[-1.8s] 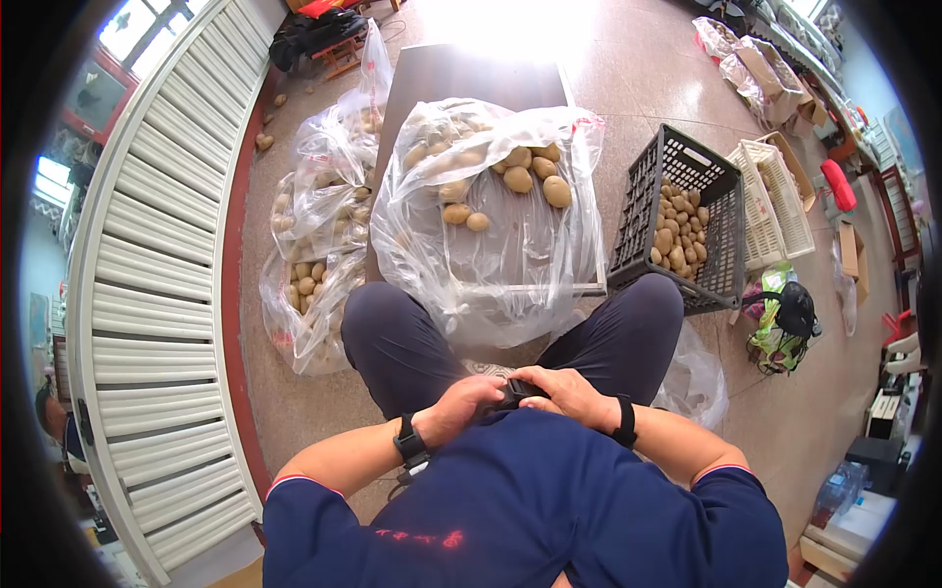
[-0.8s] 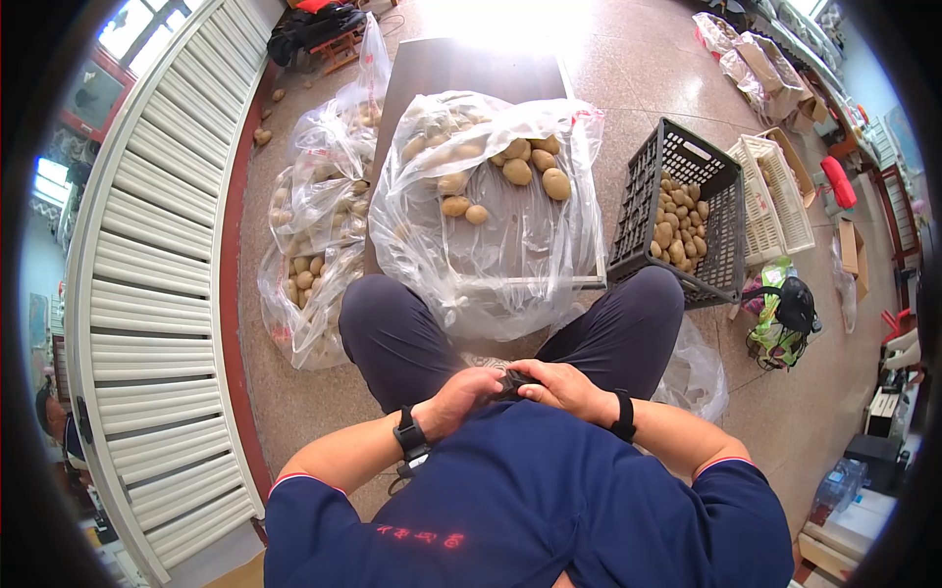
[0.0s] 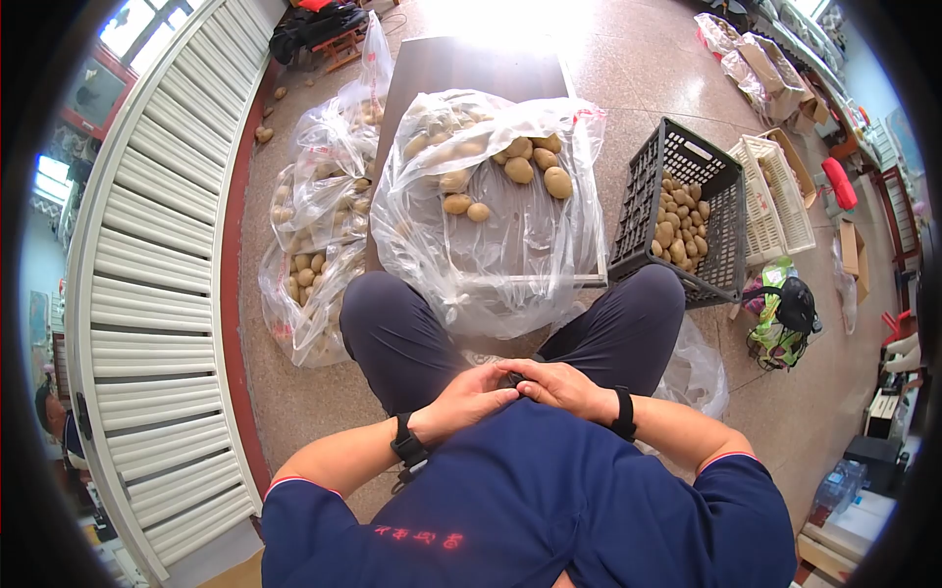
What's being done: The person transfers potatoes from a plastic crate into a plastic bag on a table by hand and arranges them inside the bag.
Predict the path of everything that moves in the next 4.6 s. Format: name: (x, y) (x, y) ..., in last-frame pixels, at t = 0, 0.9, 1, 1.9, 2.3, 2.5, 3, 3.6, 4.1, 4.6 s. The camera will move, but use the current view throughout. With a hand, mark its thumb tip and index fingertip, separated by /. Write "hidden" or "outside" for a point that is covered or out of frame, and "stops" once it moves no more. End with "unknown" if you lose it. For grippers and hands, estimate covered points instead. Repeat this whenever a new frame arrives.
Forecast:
left hand: (517, 390)/(527, 369) (506, 388)/(511, 383) (507, 386)/(512, 380) (509, 384)/(515, 371) (511, 389)/(518, 369) (517, 394)/(523, 377) (498, 402)/(505, 386) (506, 379)/(513, 360) (518, 396)/(517, 371) (522, 399)/(511, 390)
right hand: (522, 390)/(503, 364) (521, 388)/(510, 372) (522, 388)/(510, 371) (526, 387)/(516, 367) (526, 390)/(516, 374) (527, 394)/(517, 379) (535, 399)/(520, 389) (540, 380)/(532, 364) (518, 406)/(522, 390) (508, 401)/(521, 384)

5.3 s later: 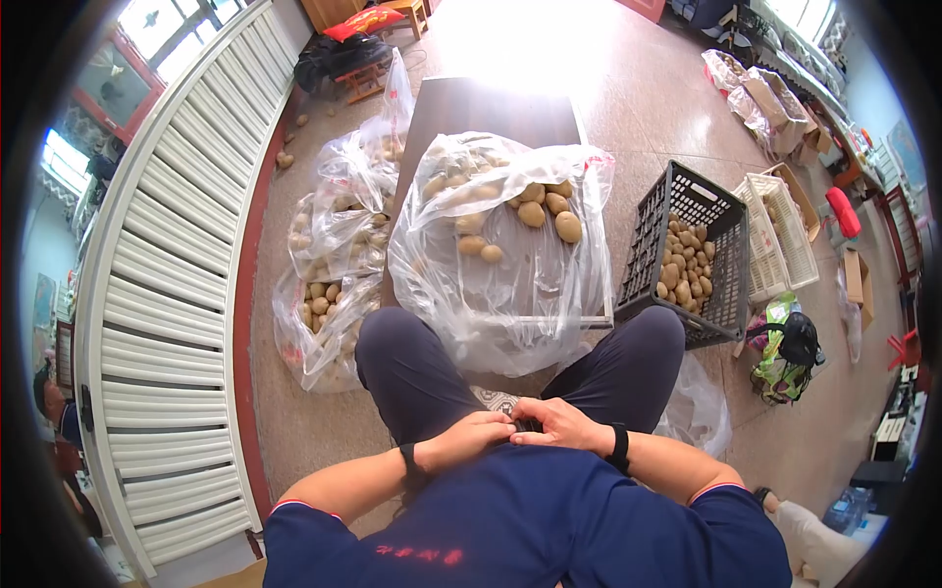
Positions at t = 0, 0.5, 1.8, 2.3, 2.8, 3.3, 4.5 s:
left hand: (510, 428)/(517, 432) (519, 426)/(518, 438) (510, 430)/(515, 440) (511, 430)/(522, 430) (502, 435)/(510, 425) (511, 442)/(511, 426) (523, 431)/(534, 419)
right hand: (515, 440)/(517, 422) (516, 445)/(523, 421) (523, 447)/(524, 424) (524, 443)/(516, 417) (521, 435)/(513, 419) (520, 429)/(517, 423) (531, 404)/(524, 419)

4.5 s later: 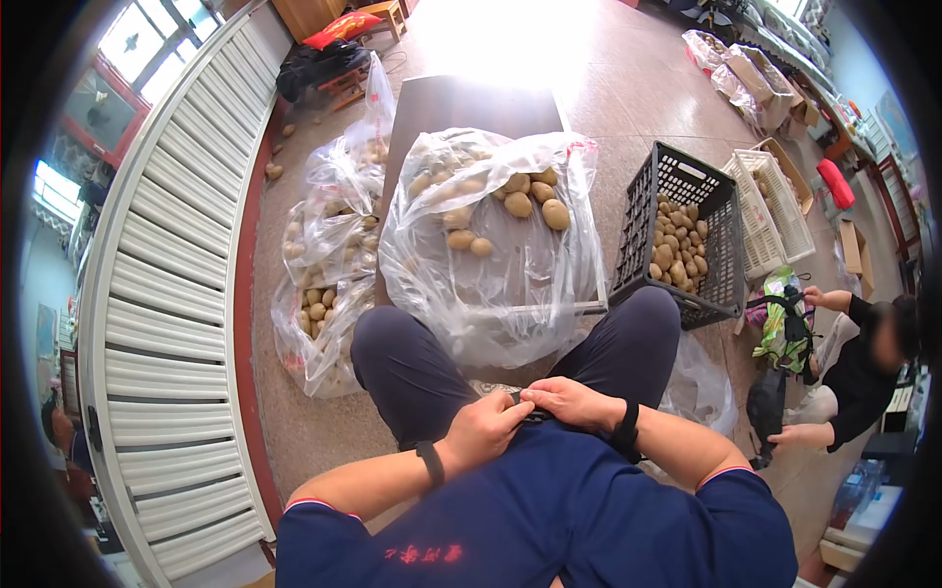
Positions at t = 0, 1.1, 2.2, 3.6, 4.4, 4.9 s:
large oval potato: (555, 215) (555, 215) (555, 215) (555, 215) (553, 207) (534, 218)
left hand: (519, 420)/(529, 406) (536, 424)/(534, 400) (534, 428)/(539, 406) (514, 433)/(526, 417) (488, 233)/(488, 232) (490, 242)/(485, 236)
right hand: (526, 392)/(521, 408) (521, 378)/(510, 407) (532, 399)/(515, 405) (537, 389)/(540, 407) (553, 220)/(561, 205) (540, 235)/(542, 216)

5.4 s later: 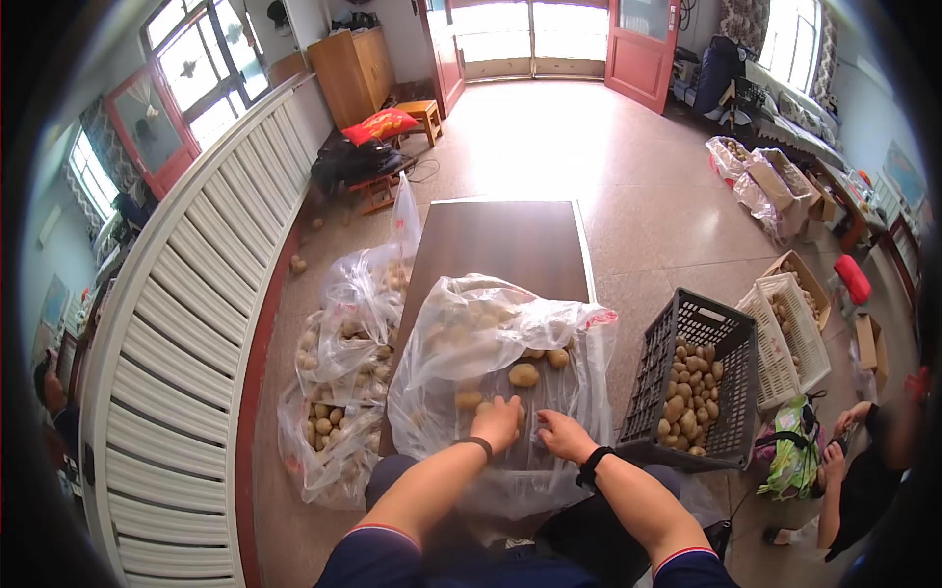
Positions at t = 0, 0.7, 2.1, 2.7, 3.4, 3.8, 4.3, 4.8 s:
clear plastic bag with red print: (502, 391) (502, 391) (502, 391) (502, 391) (502, 391) (502, 391) (503, 397) (514, 422)
large oval potato: (515, 416) (558, 406) hidden hidden hidden hidden hidden hidden
small round potato: (484, 409) (484, 409) (484, 409) (533, 425) (676, 388) hidden hidden hidden
left hand: (516, 430)/(514, 405) (545, 427)/(544, 394) (494, 432)/(494, 415) (538, 416)/(535, 413) (474, 399)/(469, 396) (474, 411)/(465, 404) (476, 407)/(469, 399) (469, 378)/(470, 364)
right hand: (542, 430)/(539, 413) (537, 413)/(535, 402) (621, 373)/(616, 374) (533, 436)/(533, 414) (678, 376)/(665, 384) (498, 472)/(527, 461) (525, 482)/(529, 483) (523, 524)/(532, 517)

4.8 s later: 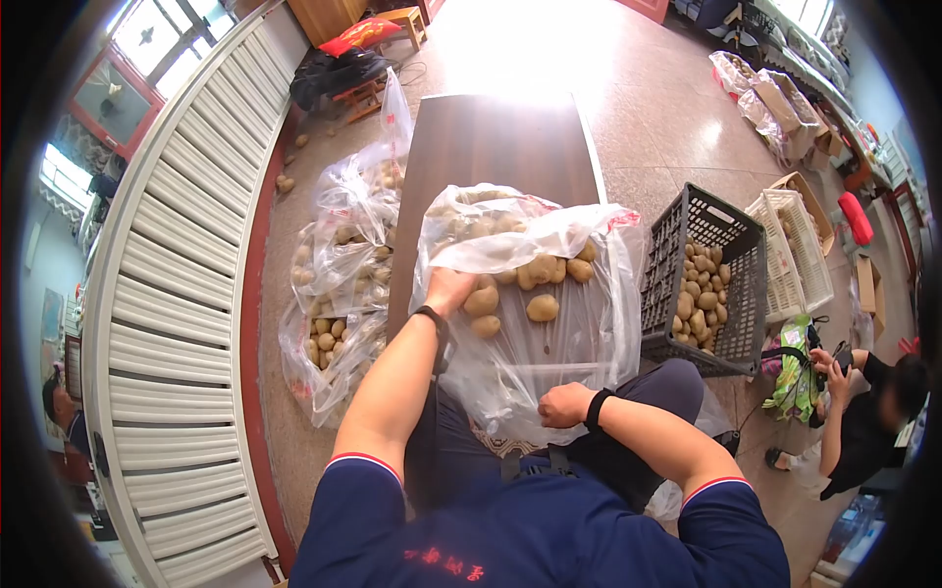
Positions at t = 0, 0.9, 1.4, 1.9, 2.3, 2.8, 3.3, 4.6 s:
oblong brown potato: (486, 326) (486, 326) (500, 313) (513, 299) (568, 309) (603, 281) (701, 289) hidden
left hand: (480, 264)/(479, 249) (467, 264)/(472, 275) (496, 309)/(492, 301) (510, 303)/(499, 289) (546, 293)/(548, 303) (535, 282)/(541, 296) (515, 327)/(506, 313) (538, 306)/(539, 309)
right hand: (543, 424)/(552, 417) (536, 326)/(540, 309) (565, 316)/(568, 300) (564, 326)/(568, 312) (554, 330)/(560, 293) (582, 300)/(582, 288) (702, 285)/(690, 292) (541, 342)/(551, 307)

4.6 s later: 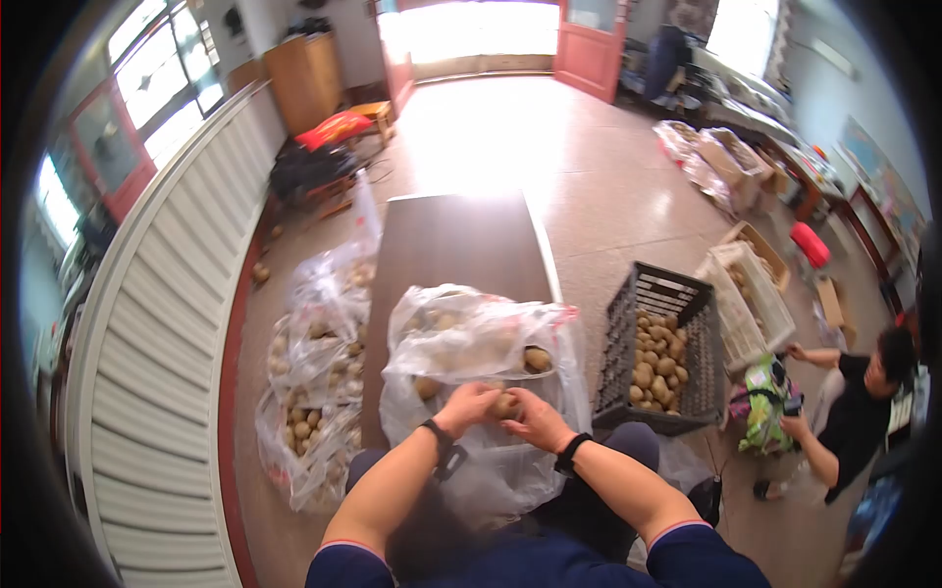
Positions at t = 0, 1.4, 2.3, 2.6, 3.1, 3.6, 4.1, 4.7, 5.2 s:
pale oval potato: hidden (512, 400) (504, 390) (507, 389) (537, 386) (613, 345) (647, 363) (652, 359) hidden
medium brown potato: hidden hidden hidden hidden hidden hidden (491, 403) (492, 396) (515, 394)
left hand: (498, 392)/(500, 395) (507, 409)/(512, 392) (519, 400)/(503, 384) (519, 393)/(509, 382) (497, 395)/(492, 385) (498, 401)/(495, 379) (494, 411)/(488, 393) (502, 388)/(496, 388) (514, 388)/(519, 393)
right hand: (503, 424)/(510, 392) (650, 343)/(635, 350) (533, 403)/(535, 383) (514, 414)/(516, 380) (543, 400)/(534, 378) (618, 334)/(609, 341) (657, 350)/(645, 358) (646, 360)/(642, 361) (517, 413)/(515, 381)

